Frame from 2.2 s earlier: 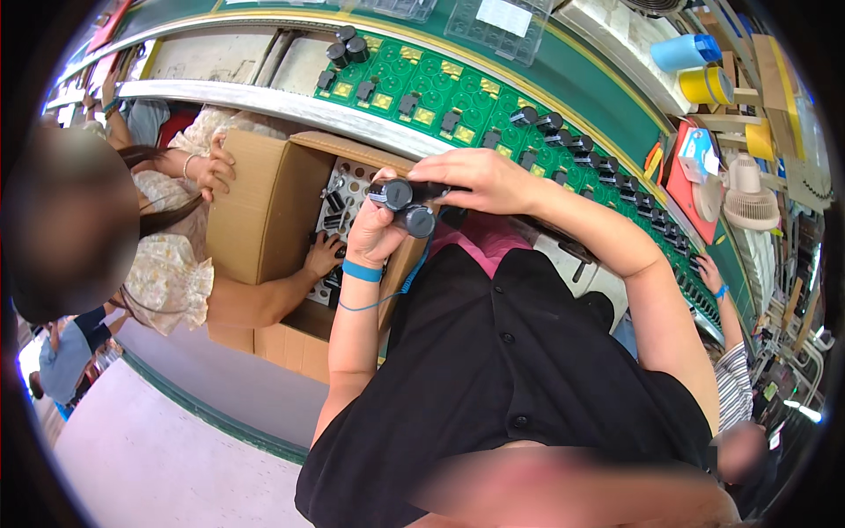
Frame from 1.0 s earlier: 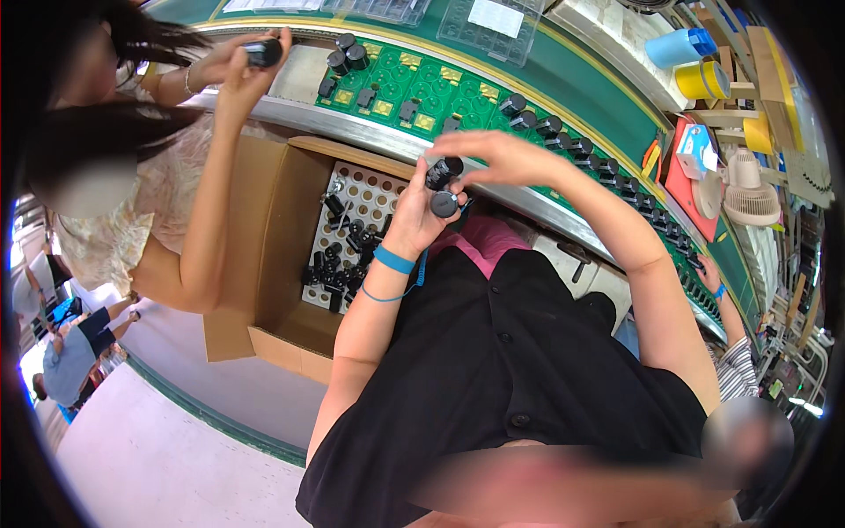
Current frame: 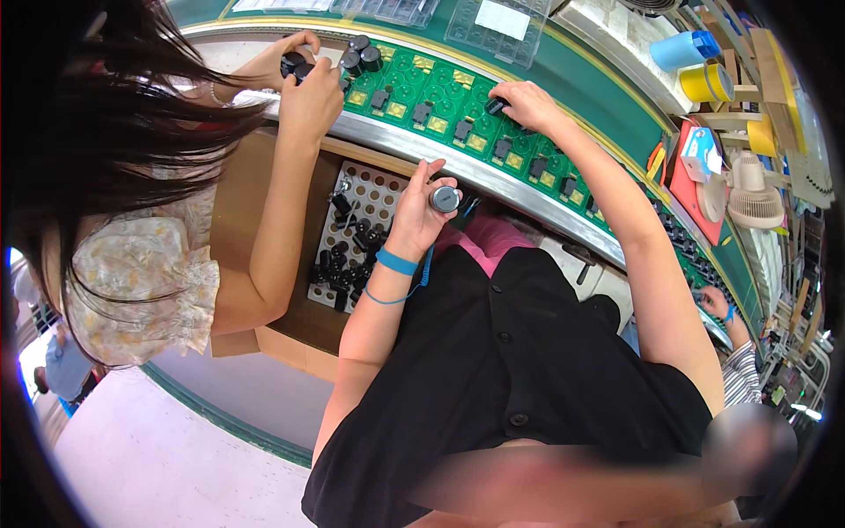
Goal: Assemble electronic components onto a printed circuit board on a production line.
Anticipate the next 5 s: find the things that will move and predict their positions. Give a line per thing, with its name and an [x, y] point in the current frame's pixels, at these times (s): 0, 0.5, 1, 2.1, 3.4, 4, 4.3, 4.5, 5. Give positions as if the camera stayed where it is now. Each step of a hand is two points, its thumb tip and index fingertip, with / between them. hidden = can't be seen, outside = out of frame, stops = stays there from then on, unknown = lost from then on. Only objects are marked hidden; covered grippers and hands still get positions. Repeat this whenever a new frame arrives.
black cylindrical capacitor: [445, 199] [446, 193] [462, 202] [507, 88] [498, 100] hidden hidden hidden hidden
black cylindrical capacitor: hidden hidden hidden hidden [408, 215] [491, 95] [482, 98] stops
black cylindrical capacitor: hidden hidden hidden hidden [386, 235] [432, 192] [438, 188] stops
black cylindrical capacitor: hidden hidden hidden hidden [404, 241] [438, 217] [440, 216] [441, 214] [442, 208]
left hand: [421, 163]/[443, 165] [420, 162]/[442, 163] [423, 168]/[442, 162] [385, 233]/[369, 220] [370, 234]/[390, 199] [409, 177]/[440, 188] [417, 175]/[444, 187] [417, 173]/[444, 185] [414, 171]/[447, 181]
right hand: [508, 109]/[493, 95] [501, 115]/[495, 95] [482, 203]/[467, 189] [504, 93]/[510, 79] [424, 224]/[392, 199] [494, 107]/[481, 90] [492, 104]/[475, 87] unknown

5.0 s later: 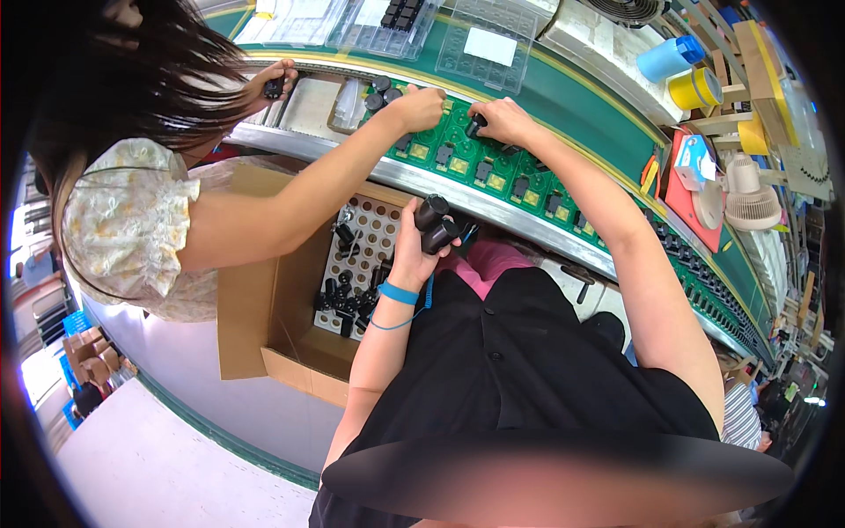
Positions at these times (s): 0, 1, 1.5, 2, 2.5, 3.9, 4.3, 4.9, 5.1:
black cylindrical capacitor: [430, 211] [465, 123] [473, 110] [479, 110] [474, 120] hidden hidden hidden hidden
black cylindrical capacitor: [440, 235] [453, 214] [452, 223] [448, 225] [446, 224] [494, 125] [504, 125] [485, 127] [490, 127]
left hand: [412, 200]/[443, 209] [435, 187]/[450, 187] [443, 200]/[448, 198] [437, 206]/[448, 205] [422, 203]/[440, 204] [456, 132]/[439, 133] [366, 215]/[352, 208] [376, 233]/[362, 222] [378, 225]/[363, 218]
right hand: [482, 134]/[473, 117] [468, 132]/[460, 120] [470, 116]/[470, 99] [471, 114]/[477, 101] [470, 158]/[464, 138] [488, 145]/[494, 130] [506, 143]/[515, 135] [487, 141]/[496, 134] [490, 140]/[499, 134]

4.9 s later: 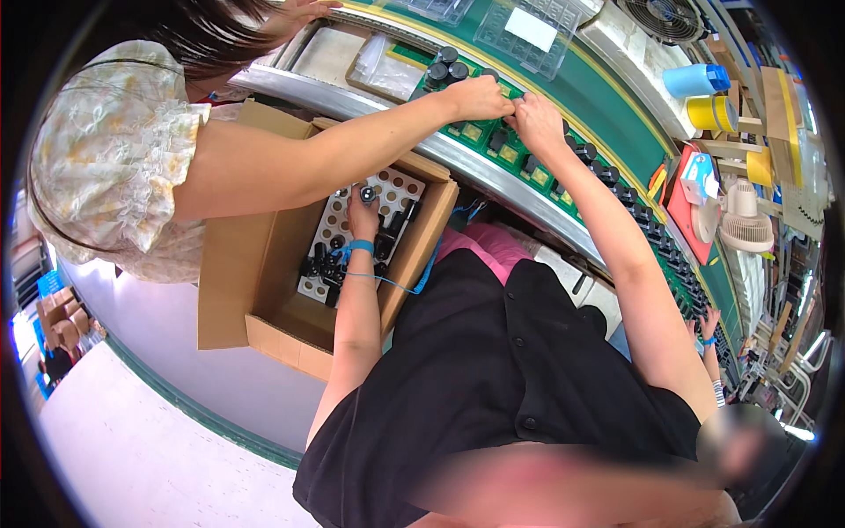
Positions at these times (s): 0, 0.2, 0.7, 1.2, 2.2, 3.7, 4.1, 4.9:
black cylindrical capacitor: [515, 107] [520, 109] [518, 115] [520, 119] [523, 125] [532, 132] [534, 134] [538, 139]
black cylindrical capacitor: [367, 194] [370, 188] [379, 192] [389, 204] [440, 207] [443, 209] [445, 209] [452, 212]
black cylindrical capacitor: hidden hidden [398, 221] [402, 239] [436, 245] [438, 246] stops
left hand: [378, 198]/[365, 185] [383, 189]/[367, 180] [390, 191]/[380, 185] [395, 205]/[390, 201] [437, 208]/[441, 210] [441, 209]/[442, 209] [444, 209]/[444, 208] [450, 211]/[449, 211]
right hand: [515, 121]/[525, 117] [518, 121]/[528, 116] [516, 119]/[528, 114] [532, 122]/[534, 119] [533, 124]/[534, 124] [537, 128]/[539, 126] [543, 135]/[542, 128] [549, 143]/[549, 132]

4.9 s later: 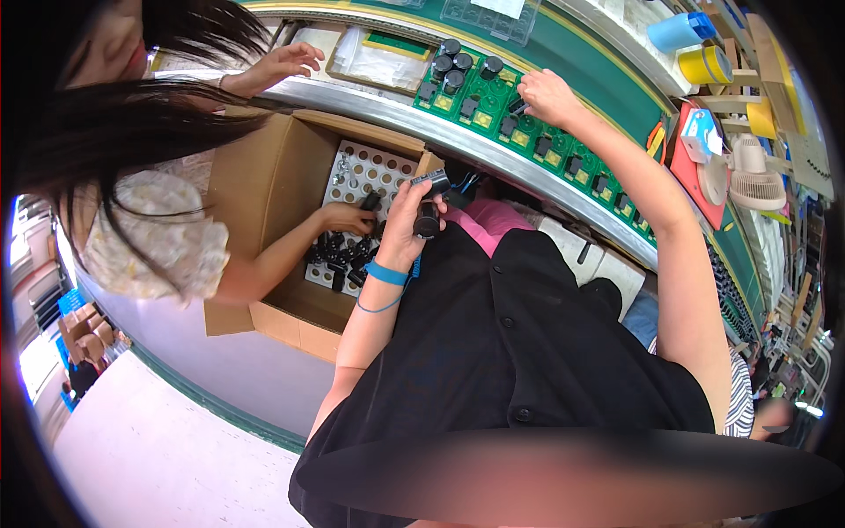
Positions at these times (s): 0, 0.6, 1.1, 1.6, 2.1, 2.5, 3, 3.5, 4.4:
black cylindrical capacitor: [519, 104] [525, 107] [532, 110] [538, 108] [541, 110] [544, 111] [551, 115] [572, 112] [610, 128]
black cylindrical capacitor: [430, 183] [431, 185] [436, 183] [452, 206] [450, 220] [453, 218] [453, 216] [486, 203] [582, 138]
black cylindrical capacitor: [426, 219] [426, 221] [427, 219] [434, 238] [429, 249] [429, 247] [430, 246] [453, 237] [500, 220]
left hand: [427, 182]/[429, 183] [428, 184]/[428, 185] [430, 182]/[434, 184] [436, 202]/[442, 204] [431, 212]/[437, 212] [433, 209]/[440, 211] [433, 208]/[440, 211] [452, 184]/[475, 202] [497, 197]/[511, 212]
right hand: [531, 107]/[528, 97] [538, 104]/[536, 100] [538, 107]/[538, 105] [528, 105]/[532, 104] [534, 108]/[536, 103] [536, 105]/[538, 105] [541, 118]/[548, 112] [542, 135]/[546, 117] [567, 143]/[579, 131]

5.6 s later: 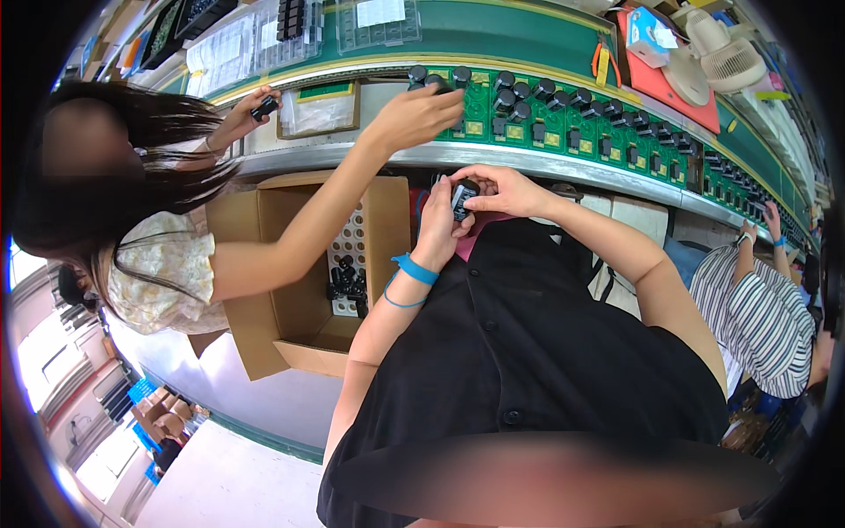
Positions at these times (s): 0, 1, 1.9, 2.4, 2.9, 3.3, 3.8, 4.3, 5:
black cylindrical capacitor: [463, 198] [494, 84] [497, 90] [500, 87] [503, 86] [493, 90] stops
black cylindrical capacitor: hidden hidden [349, 176] [357, 173] [365, 169] [385, 160] [492, 109] [510, 110] [514, 112]
left hand: [446, 179]/[468, 186] [338, 223]/[351, 211] [340, 173]/[353, 168] [350, 168]/[361, 164] [361, 163]/[373, 161] [372, 156]/[392, 153] [333, 211]/[336, 207] [381, 257]/[373, 250] [384, 257]/[381, 252]
right hand: [465, 206]/[453, 181] [501, 91]/[498, 73] [504, 97]/[500, 79] [511, 94]/[505, 75] [504, 97]/[507, 80] [431, 156]/[423, 134] [507, 118]/[499, 104] [519, 119]/[519, 100] [526, 122]/[526, 103]

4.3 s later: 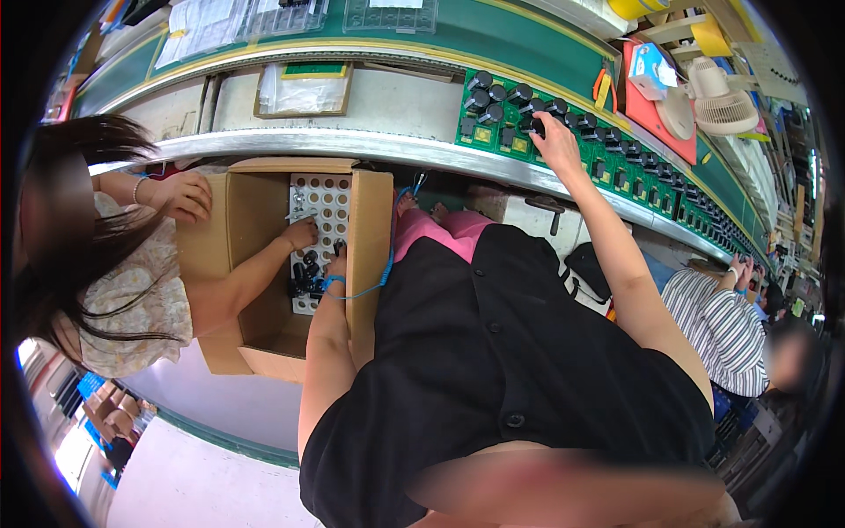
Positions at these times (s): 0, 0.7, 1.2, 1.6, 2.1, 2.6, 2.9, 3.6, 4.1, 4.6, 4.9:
black cylindrical capacitor: [532, 125] [534, 127] [536, 131] [533, 128] [549, 134] hidden hidden hidden hidden hidden hidden
black cylindrical capacitor: hidden hidden [330, 237] [304, 225] [411, 197] [534, 121] [527, 117] [532, 119] stops
black cylindrical capacitor: hidden hidden hidden [305, 244] [388, 206] [417, 212] [407, 198] stops
left hand: [350, 253]/[341, 245] [350, 252]/[346, 246] [337, 238]/[331, 235] [285, 235]/[306, 234] [361, 180]/[411, 197] [407, 194]/[424, 194] [397, 187]/[409, 180] [388, 185]/[404, 183] stops
right hand: [533, 134]/[537, 115] [538, 138]/[543, 119] [538, 140]/[543, 123] [529, 136]/[540, 127] [442, 208]/[426, 170] [532, 131]/[528, 115] [532, 127]/[531, 108] [537, 128]/[534, 110] [542, 131]/[536, 114] stops

